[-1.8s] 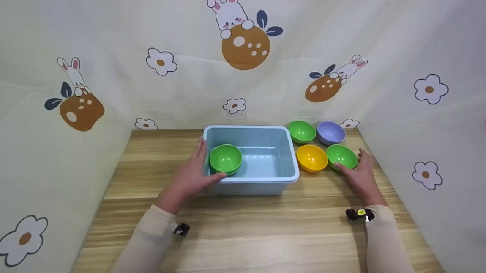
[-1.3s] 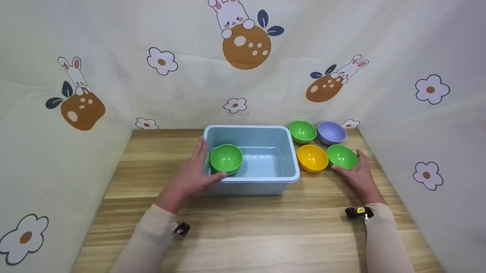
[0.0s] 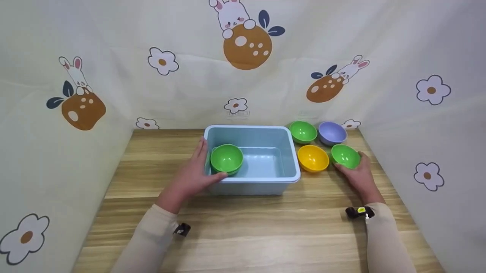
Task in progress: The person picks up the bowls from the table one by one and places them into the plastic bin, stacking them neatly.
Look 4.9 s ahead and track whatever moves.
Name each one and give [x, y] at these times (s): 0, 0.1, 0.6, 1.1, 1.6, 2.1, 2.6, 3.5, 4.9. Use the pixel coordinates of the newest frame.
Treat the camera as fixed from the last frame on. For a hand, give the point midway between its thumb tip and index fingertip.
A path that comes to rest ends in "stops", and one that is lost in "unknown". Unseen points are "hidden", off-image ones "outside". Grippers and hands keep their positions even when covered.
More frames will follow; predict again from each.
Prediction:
green plastic bowl: [345, 157] [346, 156] [344, 152] [339, 148] [333, 145] [326, 139] [318, 136] [300, 135] [263, 135]
right hand: [345, 160] [345, 159] [344, 155] [339, 152] [333, 148] [326, 143] [315, 140] [299, 139] [262, 138]

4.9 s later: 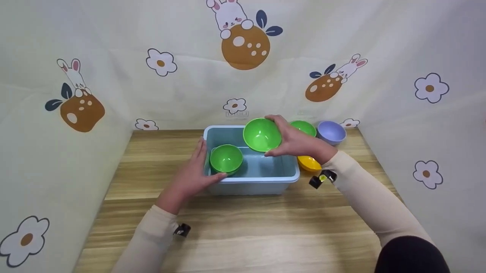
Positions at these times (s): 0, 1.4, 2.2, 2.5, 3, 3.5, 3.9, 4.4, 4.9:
green plastic bowl: [262, 135] [233, 140] [226, 146] [225, 149] [224, 153] [224, 156] stops
right hand: [262, 138] [233, 143] [227, 149] [226, 151] [225, 156] [224, 159] [225, 160] [226, 161] [236, 155]

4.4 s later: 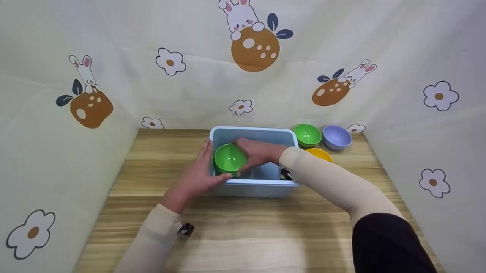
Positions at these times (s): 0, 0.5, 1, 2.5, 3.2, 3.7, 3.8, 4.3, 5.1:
right hand: [231, 162] [241, 157] [255, 146] [311, 157] [314, 157] [318, 159] [318, 160] [315, 163] [313, 164]

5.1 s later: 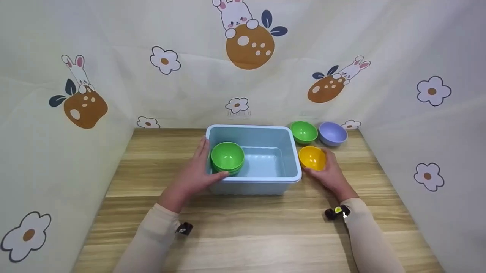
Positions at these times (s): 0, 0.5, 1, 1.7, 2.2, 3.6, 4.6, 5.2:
yellow plastic bowl: [312, 159] [317, 151] [318, 141] [309, 135] [297, 132] [269, 134] [256, 135] [245, 136]
right hand: [309, 160] [316, 153] [315, 142] [306, 138] [295, 135] [267, 137] [253, 138] [242, 139]

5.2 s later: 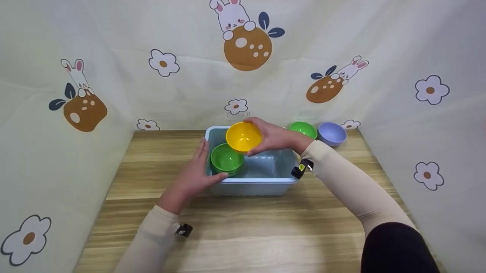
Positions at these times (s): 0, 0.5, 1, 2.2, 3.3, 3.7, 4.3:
yellow plastic bowl: [244, 137] [235, 138] [230, 144] [226, 153] stops
right hand: [241, 140] [232, 141] [226, 145] [223, 156] [225, 160] [231, 146] [264, 138]

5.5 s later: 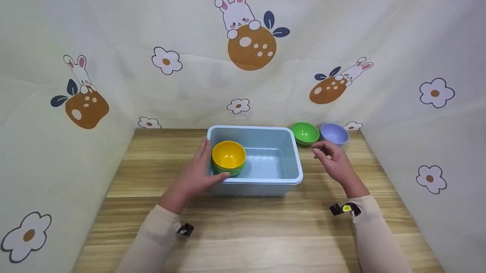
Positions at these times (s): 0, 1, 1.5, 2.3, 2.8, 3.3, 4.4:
right hand: [310, 151] [336, 143] [334, 140] [334, 137] stops

